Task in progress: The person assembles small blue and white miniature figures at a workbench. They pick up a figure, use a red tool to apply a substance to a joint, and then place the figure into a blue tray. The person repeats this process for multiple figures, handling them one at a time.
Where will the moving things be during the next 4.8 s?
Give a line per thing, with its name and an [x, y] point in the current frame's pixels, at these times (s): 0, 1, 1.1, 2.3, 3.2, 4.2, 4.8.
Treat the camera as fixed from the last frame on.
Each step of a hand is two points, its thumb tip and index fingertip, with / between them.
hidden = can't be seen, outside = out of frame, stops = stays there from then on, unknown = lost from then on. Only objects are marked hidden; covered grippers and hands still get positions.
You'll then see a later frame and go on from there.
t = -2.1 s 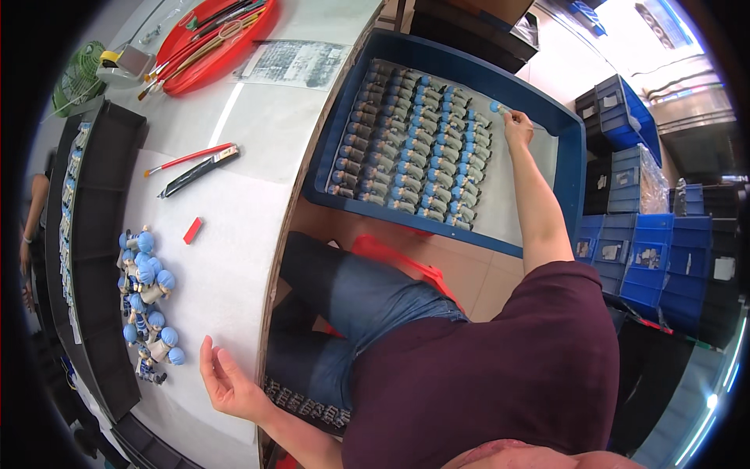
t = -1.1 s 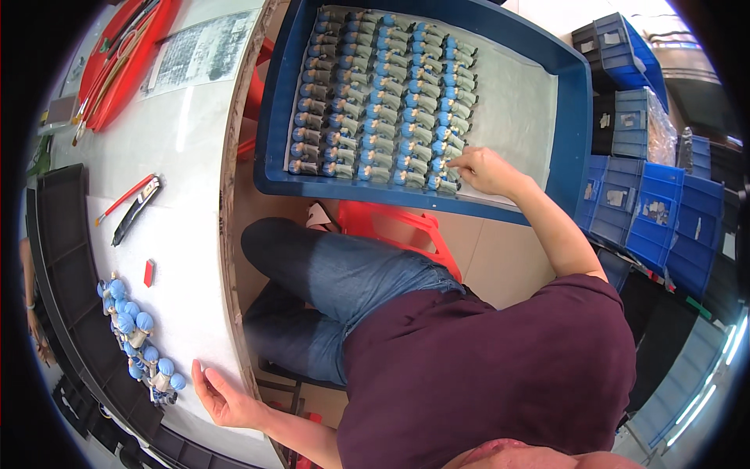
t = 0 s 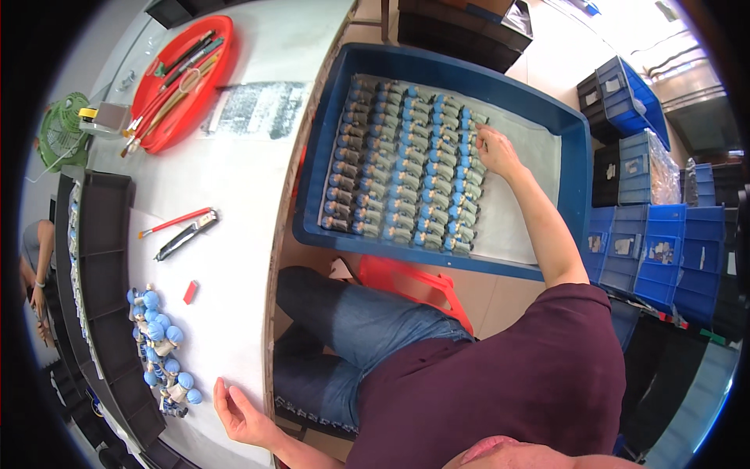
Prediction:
blue-haired miniature figure: hidden hidden hidden hidden hidden [163, 353] [141, 389]
left hand: [230, 390]/[219, 382] [239, 377]/[228, 374] [240, 379]/[227, 376] [146, 368]/[148, 359] [145, 376]/[154, 363] [148, 374]/[148, 367] [154, 409]/[148, 406]
right hand: [484, 147]/[481, 148] [440, 116]/[441, 99] [413, 117]/[413, 98] [224, 344]/[213, 340] [217, 339]/[209, 336] [215, 329]/[209, 328] [213, 359]/[200, 346]

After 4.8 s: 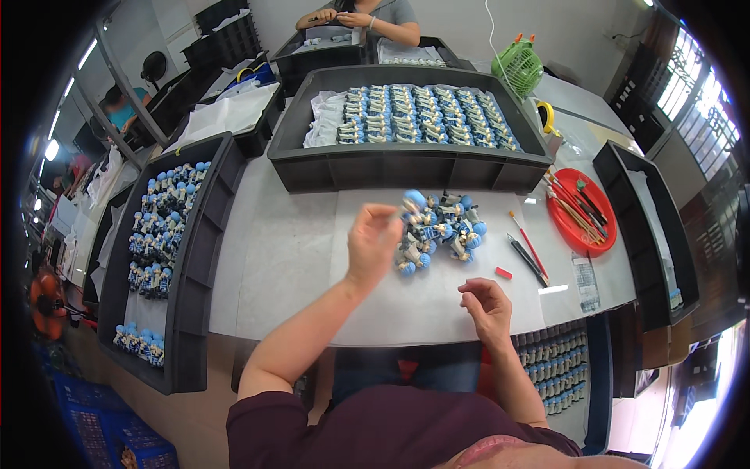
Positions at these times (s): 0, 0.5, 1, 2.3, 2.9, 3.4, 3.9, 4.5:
blue-haired miniature figure: [410, 208] [430, 285] [428, 271] [430, 267] [434, 283] [442, 280] [429, 273] [600, 380]
left hand: [398, 223]/[394, 213] [420, 262]/[425, 261] [426, 254]/[430, 248] [414, 267]/[418, 243] [421, 265]/[429, 260] [426, 265]/[435, 258] [407, 262]/[417, 266] [431, 308]/[433, 293]
right hand: [464, 296]/[466, 281] [430, 282]/[424, 266] [439, 266]/[432, 260] [437, 286]/[456, 258] [453, 280]/[439, 284] [463, 278]/[446, 280] [449, 289]/[456, 271] [595, 383]/[599, 384]

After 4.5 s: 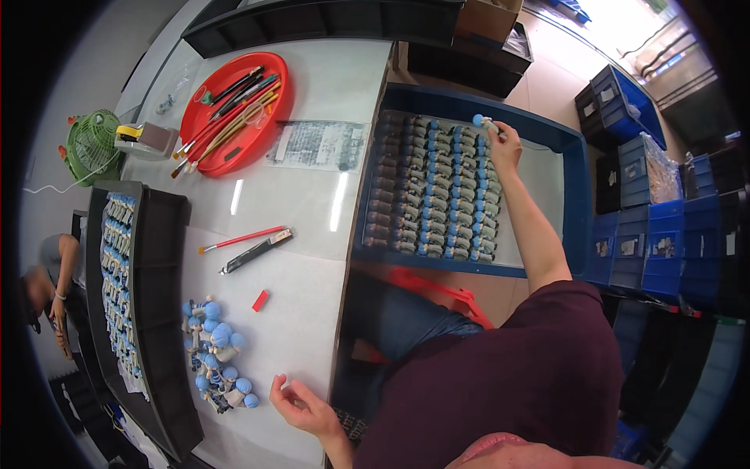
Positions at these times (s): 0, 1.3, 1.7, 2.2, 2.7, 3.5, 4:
blue-haired miniature figure: [486, 124] [486, 142] [486, 142] [490, 137] [489, 130] [265, 397] [263, 404]
black craft knife: [255, 252] [255, 252] [255, 252] [255, 252] [255, 252] [255, 252] [232, 320]
left hand: [292, 384]/[278, 376] [321, 388]/[309, 384] [364, 412]/[356, 410] [350, 401]/[352, 411] [391, 380]/[377, 374] [252, 395]/[249, 372] [241, 395]/[242, 376]
right hand: [487, 130]/[492, 123] [515, 139]/[523, 129] [433, 155]/[427, 144] [494, 141]/[501, 133] [497, 129]/[497, 123] [264, 330]/[243, 327] [242, 323]/[222, 323]

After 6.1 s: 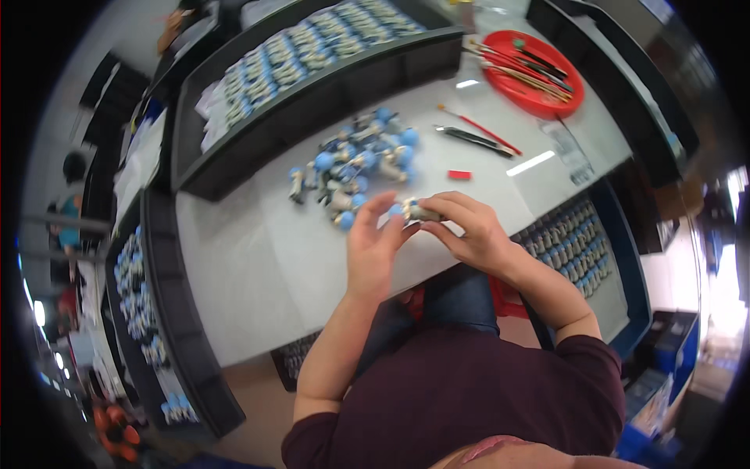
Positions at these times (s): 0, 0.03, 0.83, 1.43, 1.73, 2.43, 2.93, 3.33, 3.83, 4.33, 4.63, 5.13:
blue-haired miniature figure: [415, 211] [423, 212] [614, 262] stops
blue-haired miniature figure: [296, 184] [296, 184] [296, 184] [296, 184] [296, 184] [296, 184] [302, 178] [356, 218] [361, 230] [362, 228] [365, 230] [368, 229]
left hand: [396, 216]/[393, 194] [399, 220]/[395, 197] [371, 262]/[371, 249] [371, 260]/[375, 249] [379, 264]/[382, 252] [324, 215]/[319, 200] [299, 169]/[294, 165] [328, 214]/[338, 194] [329, 221]/[342, 208] [337, 223]/[346, 208] [345, 231]/[342, 207] [349, 237]/[350, 211]
right hand: [429, 228]/[424, 203] [439, 222]/[437, 198] [611, 265]/[615, 264] [606, 260]/[610, 260] [614, 265]/[619, 264] [412, 250]/[395, 232] [381, 251]/[374, 236] [375, 217]/[362, 215] [381, 223]/[368, 225] [374, 243]/[378, 217] [382, 236]/[379, 218] [380, 247]/[387, 209]

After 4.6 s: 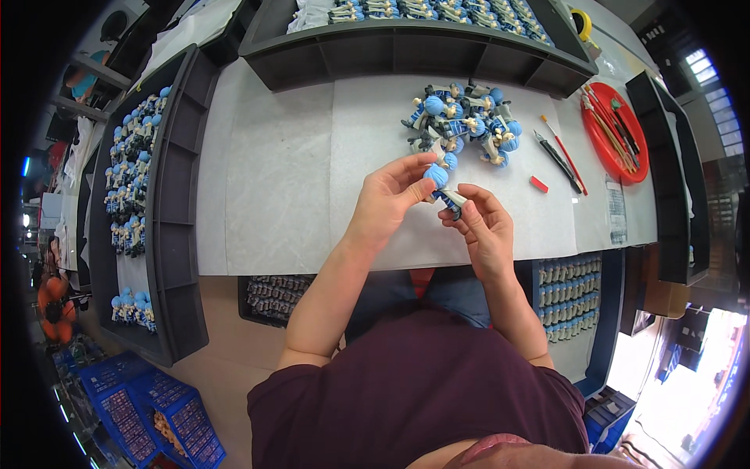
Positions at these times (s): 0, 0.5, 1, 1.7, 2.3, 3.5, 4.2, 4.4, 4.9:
blue-haired miniature figure: [444, 190] [448, 191] [450, 194] [454, 200] [451, 200] [536, 264] [512, 361] [511, 359] [552, 344]
left hand: [432, 182]/[436, 157] [431, 190]/[441, 164] [432, 193]/[439, 166] [435, 192]/[442, 173] [432, 192]/[440, 160] [501, 250]/[508, 234] [487, 221]/[493, 214] [488, 224]/[493, 215] [472, 236]/[486, 232]
right hand: [464, 204]/[460, 185] [455, 214]/[476, 181] [452, 219]/[474, 186] [455, 221]/[477, 189] [459, 219]/[475, 186] [538, 279]/[549, 264] [510, 367]/[516, 357] [508, 365]/[516, 357] [548, 347]/[554, 340]

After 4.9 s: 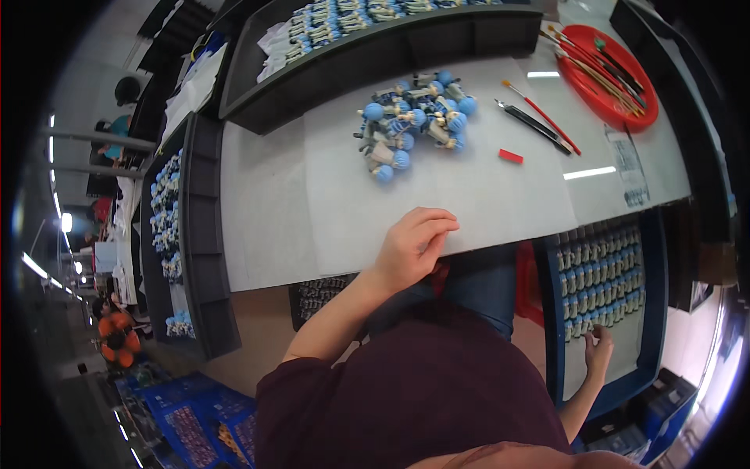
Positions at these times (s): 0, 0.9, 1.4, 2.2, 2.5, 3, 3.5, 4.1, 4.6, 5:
blue-haired miniature figure: [388, 155] [420, 179] [400, 202] [400, 197] [400, 196] [398, 193] [403, 194] [404, 194] [405, 195] [407, 200]
left hand: [441, 227]/[452, 221] [399, 198]/[409, 192] [370, 187]/[385, 176] [371, 188]/[378, 178] [369, 189]/[377, 175] [372, 194]/[376, 173] [378, 197]/[381, 172] [383, 200]/[381, 177] [389, 206]/[382, 176] [393, 206]/[391, 183]
right hand: [587, 335]/[594, 327] [410, 196]/[415, 166] [395, 221]/[402, 182] [397, 228]/[404, 185] [402, 221]/[408, 182] [406, 219]/[412, 181] [407, 215]/[417, 179] [412, 210]/[420, 177] [417, 208]/[420, 176] [476, 173]/[478, 148]

